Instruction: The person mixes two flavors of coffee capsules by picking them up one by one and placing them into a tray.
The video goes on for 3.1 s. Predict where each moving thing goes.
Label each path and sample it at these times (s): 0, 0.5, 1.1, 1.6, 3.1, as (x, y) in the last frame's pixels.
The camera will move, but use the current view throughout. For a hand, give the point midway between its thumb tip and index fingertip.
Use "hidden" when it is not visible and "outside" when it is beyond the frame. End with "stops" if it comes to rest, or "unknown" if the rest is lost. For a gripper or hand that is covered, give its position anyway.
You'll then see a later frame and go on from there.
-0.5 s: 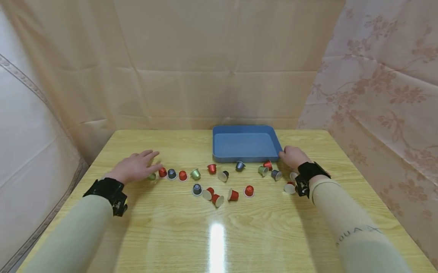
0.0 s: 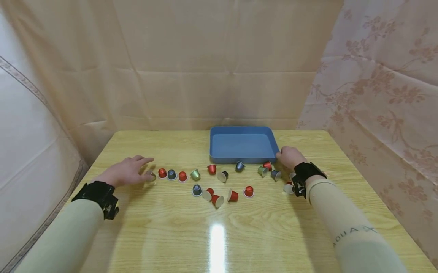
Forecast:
blue rectangular tray: (244, 145) (239, 145) (233, 146) (228, 148) (219, 152)
red coffee capsule: hidden (137, 174) (135, 172) (150, 160) (191, 152)
left hand: (156, 168) (147, 173) (139, 175) (155, 161) (197, 154)
right hand: (281, 157) (277, 157) (271, 158) (266, 160) (258, 165)

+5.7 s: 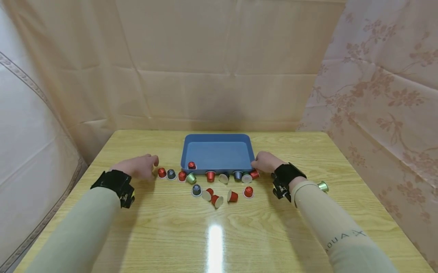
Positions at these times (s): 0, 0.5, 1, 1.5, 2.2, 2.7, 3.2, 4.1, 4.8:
green coffee capsule: (152, 175) (154, 173) (162, 159) (176, 151) (187, 151) (187, 155) (190, 158) stops
left hand: (157, 173) (155, 174) (166, 160) (182, 153) (193, 154) (192, 158) (192, 158) (188, 157) (166, 165)

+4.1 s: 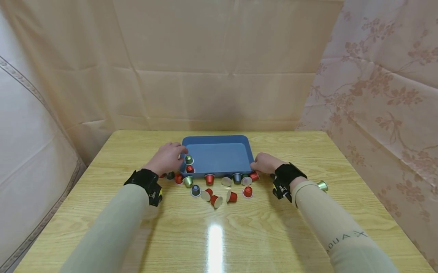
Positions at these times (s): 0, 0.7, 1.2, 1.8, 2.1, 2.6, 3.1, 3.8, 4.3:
red coffee capsule: (163, 176) (163, 176) (161, 172) (162, 171) (161, 169) (166, 157) (178, 154) (197, 159) (203, 163)
left hand: (187, 158) (165, 166) (166, 173) (166, 175) (166, 173) (171, 159) (184, 157) (202, 161) (208, 164)

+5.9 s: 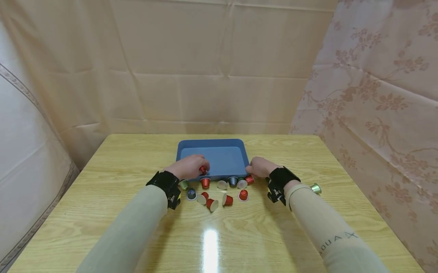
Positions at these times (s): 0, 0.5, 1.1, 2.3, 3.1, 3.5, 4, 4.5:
dark blue coffee capsule: hidden hidden (166, 179) (166, 177) (167, 173) (169, 165) (171, 162) (177, 161)
left hand: (207, 172) (206, 172) (196, 167) (171, 177) (171, 175) (172, 168) (175, 165) (180, 164)

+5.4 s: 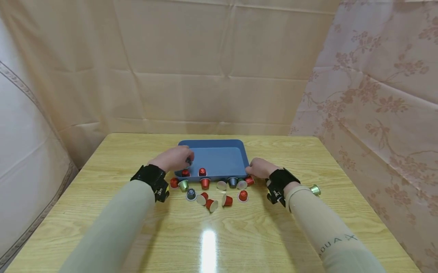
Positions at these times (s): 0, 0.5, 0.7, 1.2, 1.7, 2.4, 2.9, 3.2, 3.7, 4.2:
red coffee capsule: (174, 182) (174, 182) (174, 182) (174, 182) (174, 182) (174, 182) (175, 182) (174, 182) (171, 177) (169, 162)
left hand: (191, 164) (196, 165) (198, 166) (196, 165) (188, 163) (176, 169) (177, 182) (178, 181) (172, 178) (172, 165)

